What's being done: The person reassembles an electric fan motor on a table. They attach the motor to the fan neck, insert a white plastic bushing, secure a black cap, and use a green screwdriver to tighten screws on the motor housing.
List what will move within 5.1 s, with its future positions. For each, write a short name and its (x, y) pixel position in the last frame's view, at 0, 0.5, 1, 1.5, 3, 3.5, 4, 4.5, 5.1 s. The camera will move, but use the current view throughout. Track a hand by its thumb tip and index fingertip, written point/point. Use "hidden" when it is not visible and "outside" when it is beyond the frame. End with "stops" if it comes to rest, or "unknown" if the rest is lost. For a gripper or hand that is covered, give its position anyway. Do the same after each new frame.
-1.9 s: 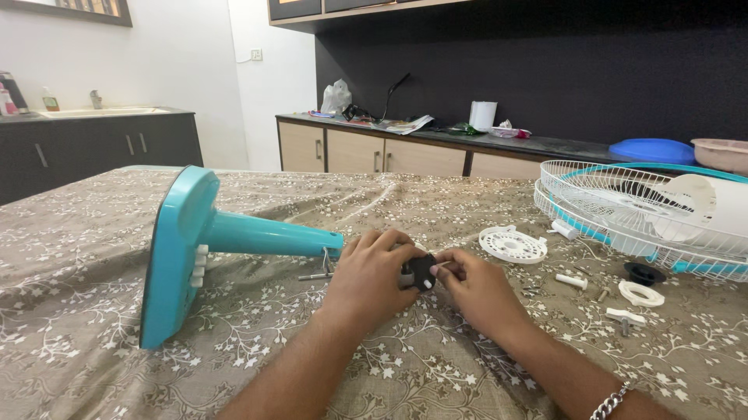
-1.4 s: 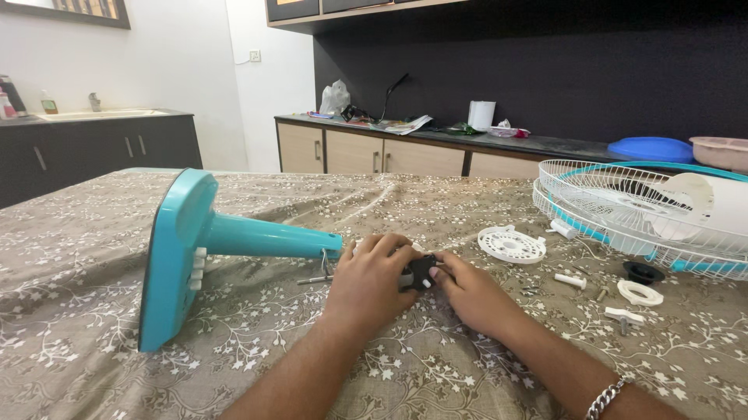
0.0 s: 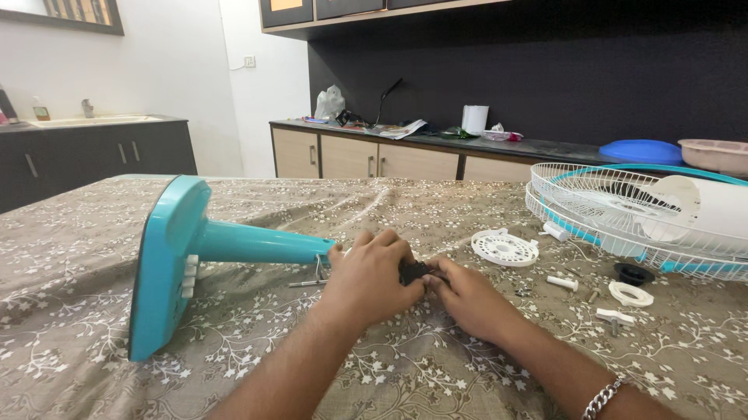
grey fan motor with black gearbox: (401, 276) (385, 289) (384, 288) (384, 298) stops
left hand: (415, 288)/(403, 266) (414, 286)/(410, 248) (412, 282)/(407, 245) (416, 289)/(406, 252) (423, 284)/(408, 254) (424, 281)/(426, 257) (422, 277)/(419, 262) (422, 279)/(421, 264) (430, 280)/(429, 261)
right hand: (427, 279)/(425, 276) (428, 278)/(426, 273) (462, 263)/(455, 261) (534, 287)/(513, 279) (446, 270)/(443, 266) (444, 272)/(436, 266) (437, 273)/(431, 271) (432, 273)/(433, 265) (433, 271)/(442, 275)

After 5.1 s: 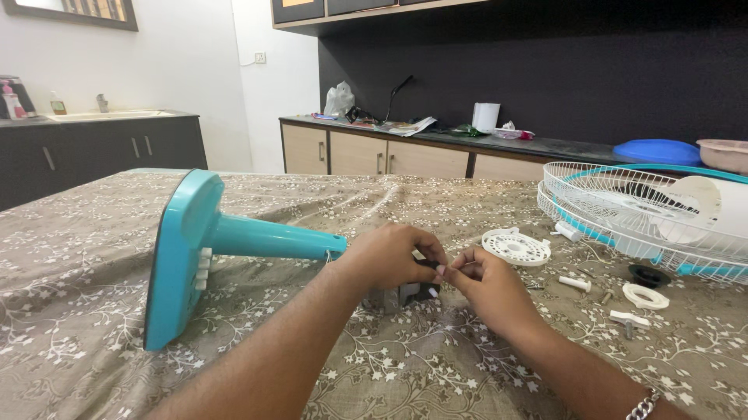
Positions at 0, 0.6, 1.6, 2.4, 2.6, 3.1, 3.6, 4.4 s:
left hand: (441, 279)/(439, 260) (431, 280)/(438, 249) (422, 277)/(437, 252) (424, 275)/(433, 247) (425, 276)/(434, 251) (424, 275)/(433, 252) (427, 281)/(433, 263) (427, 281)/(438, 263)
right hand: (443, 271)/(452, 274) (439, 277)/(445, 271) (438, 282)/(447, 274) (441, 277)/(445, 266) (446, 270)/(448, 262) (520, 279)/(523, 275) (535, 293)/(532, 288) (535, 271)/(537, 277)

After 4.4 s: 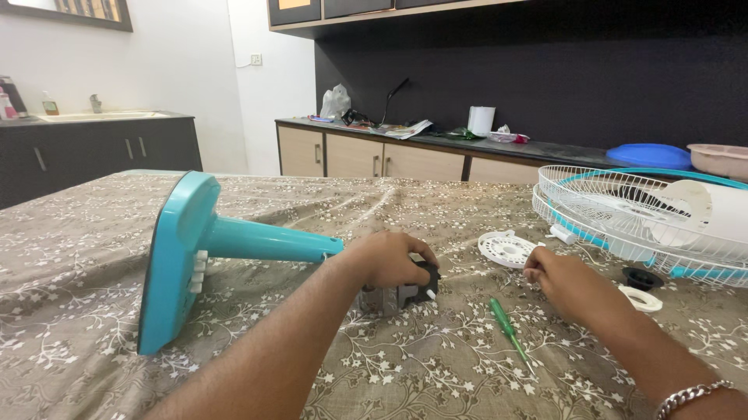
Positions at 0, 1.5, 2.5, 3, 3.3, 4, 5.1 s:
green screwdriver: (511, 333) hidden (517, 332) (481, 247) (464, 264) (469, 294) (461, 283)
right hand: (530, 273)/(532, 279) (443, 274)/(435, 269) (493, 314)/(506, 312) (481, 254)/(473, 261) (474, 268)/(463, 261) (462, 304)/(470, 294) (466, 299)/(459, 275)

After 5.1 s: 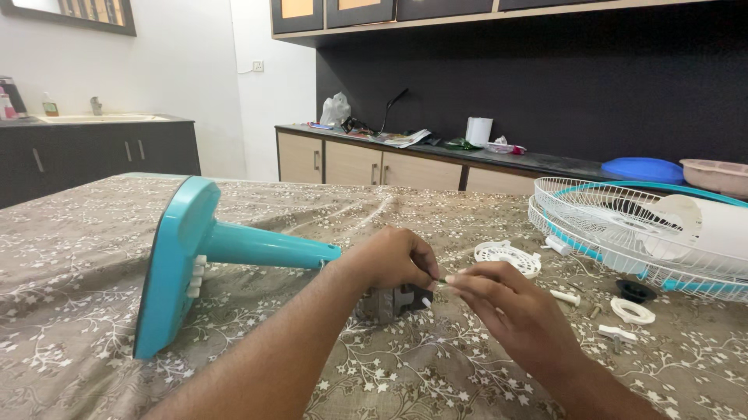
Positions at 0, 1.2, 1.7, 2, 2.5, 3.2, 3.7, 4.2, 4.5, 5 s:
left hand: (429, 291)/(431, 276) (420, 297)/(430, 279) (418, 297)/(427, 278) (415, 296)/(430, 279) (419, 296)/(429, 279) (417, 295)/(427, 279) (417, 288)/(426, 278) (414, 297)/(423, 280) stops
right hand: (460, 307)/(454, 283) (456, 324)/(440, 290) (454, 323)/(438, 288) (450, 326)/(426, 307) (455, 315)/(432, 290) (455, 312)/(436, 289) (444, 316)/(428, 296) (435, 313)/(444, 294) (447, 308)/(451, 292) (451, 300)/(458, 302)

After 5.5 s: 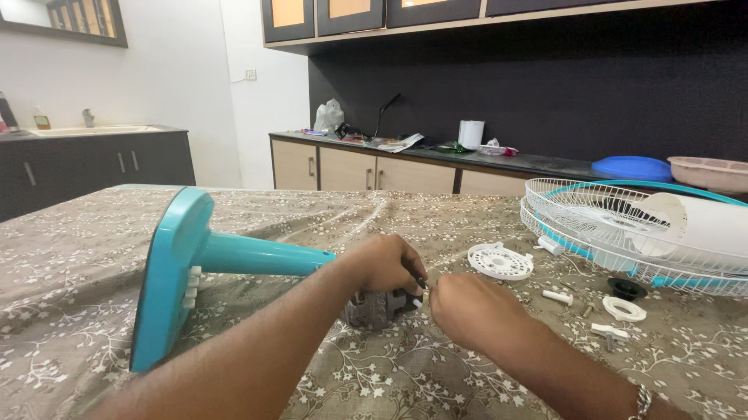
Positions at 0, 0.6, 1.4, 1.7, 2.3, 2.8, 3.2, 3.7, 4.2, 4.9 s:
green screwdriver: (430, 288) (426, 287) (424, 278) (423, 284) (421, 281) (447, 303) (489, 308) (514, 340) stops
left hand: (416, 295)/(422, 279) (409, 290)/(417, 274) (407, 280)/(415, 269) (408, 284)/(414, 270) (406, 284)/(412, 271) (409, 290)/(413, 276) (410, 254)/(407, 246) (287, 245)/(278, 252) (324, 316)/(322, 309) (331, 307)/(329, 307)
right hand: (440, 293)/(454, 310) (431, 287)/(428, 297) (429, 278)/(439, 290) (430, 282)/(440, 295) (421, 280)/(436, 286) (436, 286)/(442, 294) (486, 318)/(482, 299) (452, 296)/(458, 278) (420, 293)/(417, 278) (416, 286)/(424, 281)

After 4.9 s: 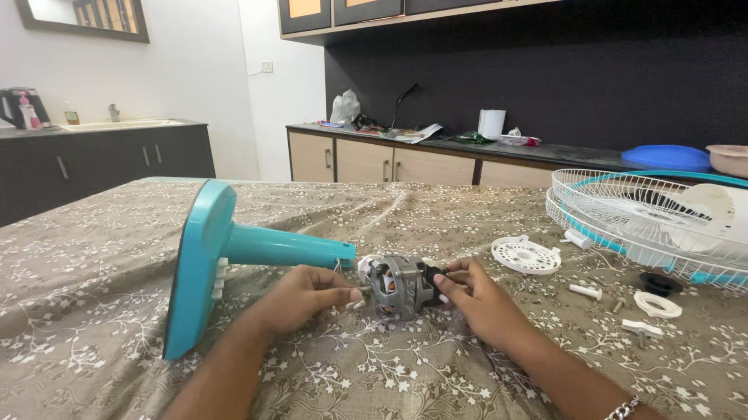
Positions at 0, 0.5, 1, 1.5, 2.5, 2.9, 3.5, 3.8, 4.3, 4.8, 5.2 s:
grey fan motor with black gearbox: (402, 287) (394, 292) (379, 289) (385, 281) (402, 286) (399, 284) (400, 282) (405, 282) (393, 277) (396, 272) (404, 284)
left hand: (355, 300)/(353, 300) (340, 276)/(331, 273) (329, 269)/(332, 272) (325, 255)/(332, 256) (341, 274)/(343, 278) (353, 284)/(341, 295) (365, 299)/(368, 296) (354, 283)/(355, 290) (324, 258)/(327, 266) (397, 301)/(377, 239) (405, 322)/(408, 248)
right hand: (440, 280)/(447, 274) (426, 307)/(433, 290) (410, 330)/(413, 295) (417, 311)/(424, 276) (438, 291)/(438, 271) (433, 290)/(445, 274) (443, 286)/(446, 282) (448, 286)/(448, 282) (444, 270)/(445, 277) (441, 257)/(432, 277) (433, 263)/(428, 281)

